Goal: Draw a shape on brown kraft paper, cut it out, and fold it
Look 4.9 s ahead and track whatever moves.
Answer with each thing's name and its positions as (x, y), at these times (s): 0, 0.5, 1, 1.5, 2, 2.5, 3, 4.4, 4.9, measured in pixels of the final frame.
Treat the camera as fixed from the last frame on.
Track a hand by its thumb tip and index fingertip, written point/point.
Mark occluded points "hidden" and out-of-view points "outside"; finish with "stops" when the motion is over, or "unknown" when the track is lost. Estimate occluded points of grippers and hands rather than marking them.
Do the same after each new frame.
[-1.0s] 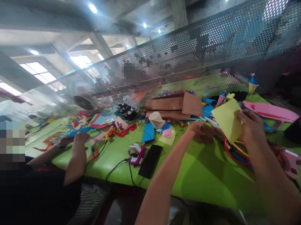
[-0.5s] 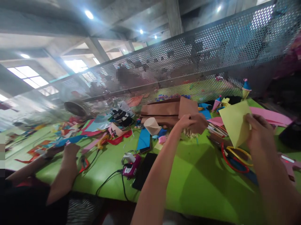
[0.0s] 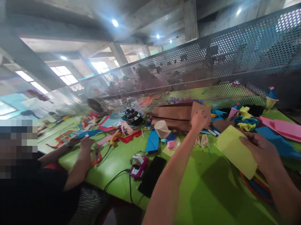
brown kraft paper sheet: (201, 112) (199, 115) (179, 132) (207, 212) (207, 212) (194, 184) (201, 190) stops
yellow fan-shaped paper: (236, 150) (222, 156) (223, 152) (193, 137) stops
left hand: (207, 116)/(206, 112) (194, 120)/(192, 121) (190, 151)/(186, 149) outside outside/(216, 206) (197, 205)/(208, 199) outside/(215, 210) outside/(224, 214) outside/(224, 214)
right hand: (239, 138)/(241, 138) (223, 144)/(223, 143) (220, 140)/(219, 134) unknown

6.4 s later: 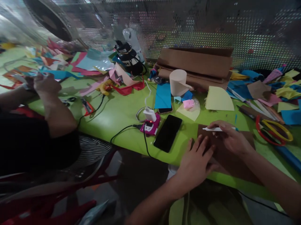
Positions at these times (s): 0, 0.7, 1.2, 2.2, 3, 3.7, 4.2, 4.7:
white marker with teal end: (220, 129) (215, 131) (215, 131) (223, 130) (237, 134) (256, 140) (264, 143) (270, 147)
left hand: (217, 166)/(215, 146) (217, 166)/(215, 145) (217, 166)/(214, 145) (216, 165)/(215, 146) (216, 165)/(214, 146) (212, 163)/(214, 146) stops
right hand: (216, 125)/(212, 128) (207, 129)/(209, 131) (207, 128)/(209, 131) (216, 127)/(216, 129) (230, 130)/(230, 133) (248, 135)/(248, 137) (255, 137)/(255, 140) (261, 141)/(261, 145)

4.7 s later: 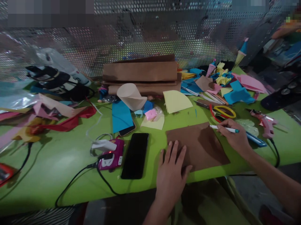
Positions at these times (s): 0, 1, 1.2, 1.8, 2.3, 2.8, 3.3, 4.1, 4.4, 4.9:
white marker with teal end: (225, 129) (232, 138) (234, 140) (194, 145) (188, 156) (189, 160) (190, 167) (203, 169) (209, 168) (223, 165)
left hand: (187, 163)/(185, 147) (187, 163)/(186, 146) (187, 163)/(186, 146) (163, 153)/(169, 145) (170, 152)/(173, 138) (167, 154)/(175, 139) (169, 153)/(175, 138) (172, 154)/(176, 138) stops
right hand: (218, 126)/(219, 129) (224, 135)/(226, 138) (225, 136)/(227, 140) (185, 145)/(187, 143) (178, 157)/(183, 157) (179, 162)/(183, 163) (181, 171)/(185, 170) (192, 170)/(198, 173) (199, 169)/(204, 172) (212, 166)/(217, 169)

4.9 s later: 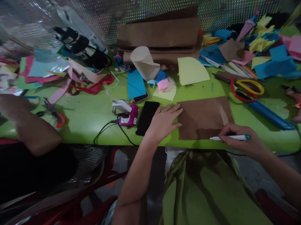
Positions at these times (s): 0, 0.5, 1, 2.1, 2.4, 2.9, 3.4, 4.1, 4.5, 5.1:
white marker with teal end: (230, 137) (246, 137) (254, 112) (257, 131) (259, 132) (255, 125) (256, 130) (254, 142) (249, 145) (259, 130)
left hand: (179, 123)/(184, 109) (178, 123)/(183, 109) (211, 117)/(217, 107) (218, 123)/(225, 115) (220, 125)/(226, 114) stops
right hand: (219, 137)/(223, 141) (234, 134)/(236, 138) (245, 108)/(246, 111) (246, 126)/(249, 130) (248, 126)/(249, 129) (245, 121)/(246, 125) (245, 125)/(248, 129) (241, 136)/(245, 141) (239, 139)/(240, 143) (245, 127)/(247, 129)

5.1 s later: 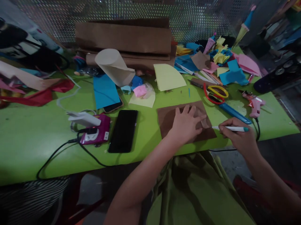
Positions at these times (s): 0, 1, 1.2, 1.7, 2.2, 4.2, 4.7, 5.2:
brown kraft paper sheet: (187, 122) (187, 122) (187, 122) (187, 122) (187, 122) (182, 104) stops
white marker with teal end: (230, 128) (226, 139) (226, 141) (233, 127) (193, 88) hidden hidden hidden
red and yellow scissors: (212, 91) (212, 91) (212, 91) (212, 91) (212, 91) (239, 97) (233, 100) (226, 103)
left hand: (201, 128)/(205, 116) (203, 128)/(205, 116) (203, 128)/(205, 115) (204, 126)/(205, 114) (185, 117)/(182, 104) (169, 89)/(166, 88) (170, 90)/(167, 89) (171, 91)/(168, 91)
right hand: (219, 126)/(221, 128) (215, 136)/(217, 139) (214, 138)/(216, 142) (219, 124)/(218, 124) (200, 92)/(188, 82) (240, 100)/(231, 98) unknown

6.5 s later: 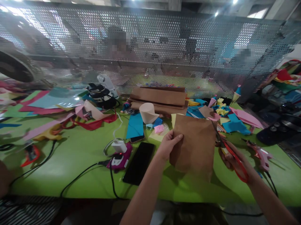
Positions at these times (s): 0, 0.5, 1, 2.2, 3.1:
brown kraft paper sheet: (193, 146) (192, 147) (193, 149) (193, 155) (195, 169)
red and yellow scissors: (228, 151) (229, 151) (233, 155) (237, 158) (233, 150)
left hand: (185, 136)/(182, 135) (185, 136)/(182, 135) (187, 138)/(184, 135) (187, 142)/(186, 137) (194, 155)/(194, 152)
right hand: (223, 152)/(216, 144) (222, 151)/(217, 141) (227, 158)/(221, 141) (232, 163)/(225, 155) (225, 155)/(221, 143)

